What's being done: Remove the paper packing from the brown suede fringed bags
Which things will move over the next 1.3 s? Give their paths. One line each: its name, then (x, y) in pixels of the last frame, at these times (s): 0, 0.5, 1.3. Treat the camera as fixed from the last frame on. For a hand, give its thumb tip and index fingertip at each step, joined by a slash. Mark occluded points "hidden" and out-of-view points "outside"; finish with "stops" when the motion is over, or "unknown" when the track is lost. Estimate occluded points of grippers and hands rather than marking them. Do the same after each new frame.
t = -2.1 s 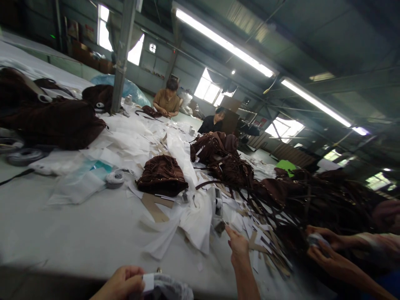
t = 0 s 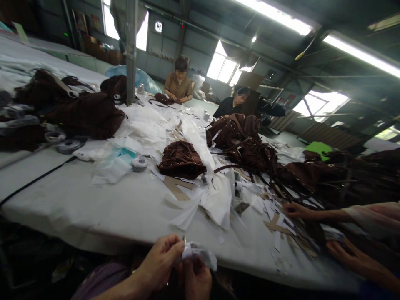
brown suede bag with buckle strap: (184, 268) (172, 272) (193, 253)
left hand: (186, 241)/(184, 254) (184, 232)/(181, 230) (182, 281)/(182, 275)

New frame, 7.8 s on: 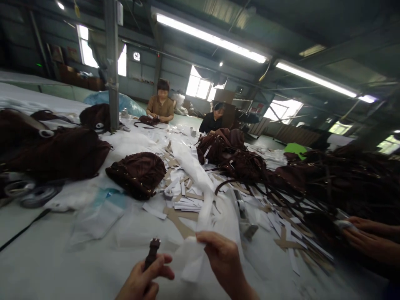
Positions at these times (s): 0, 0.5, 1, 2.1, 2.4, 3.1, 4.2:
brown suede bag with buckle strap: (151, 260) (164, 287) outside outside outside (175, 299) (182, 297)
white packing paper piece: (191, 254) outside outside outside outside outside outside
left hand: (164, 253)/(169, 260) (185, 285)/outside outside outside outside/(189, 295) (194, 298)/outside (188, 292)/(187, 295)
right hand: (204, 239)/(196, 238) (208, 293)/(201, 299) outside (226, 296)/(218, 294) (219, 295)/(207, 288) outside (228, 297)/(216, 295)

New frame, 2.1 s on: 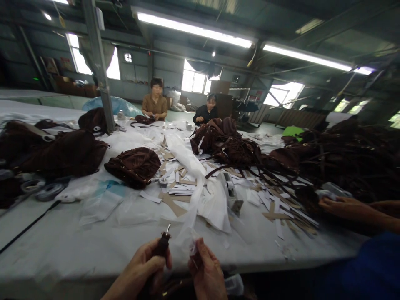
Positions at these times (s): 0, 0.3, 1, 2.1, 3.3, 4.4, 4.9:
brown suede bag with buckle strap: (161, 250) (161, 247) (162, 248) (165, 244) (180, 262) (176, 256) (171, 245)
white packing paper piece: (191, 248) (183, 247) (183, 252) (192, 250) (186, 251) (180, 248) (177, 228)
left hand: (171, 251)/(170, 258) (179, 249)/(174, 246) (176, 246)/(171, 251) (168, 238)/(172, 245) (181, 265)/(178, 239) (174, 258)/(179, 247) (171, 234)/(175, 238)
right hand: (199, 239)/(196, 242) (193, 239)/(187, 239) (181, 257)/(189, 251) (200, 240)/(195, 244) (197, 236)/(183, 246) (186, 243)/(175, 257) (172, 247)/(175, 239)

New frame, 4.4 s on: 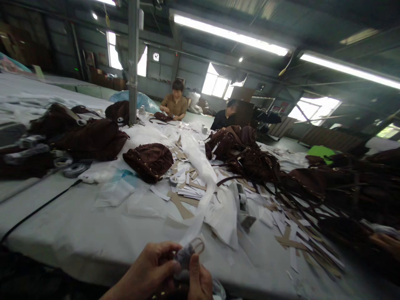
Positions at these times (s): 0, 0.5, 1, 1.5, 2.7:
brown suede bag with buckle strap: (181, 262) (178, 250) (175, 252) (177, 257) (181, 250)
white packing paper piece: (187, 255) (186, 233) (186, 229) (187, 231) (189, 232)
left hand: (180, 264)/(185, 253) (180, 238)/(182, 243) (174, 257)/(180, 241) (174, 262)/(180, 240) (181, 246)/(181, 257)
right hand: (195, 251)/(180, 262) (179, 251)/(182, 244) (184, 246)/(185, 241) (188, 247)/(185, 244) (184, 249)/(178, 252)

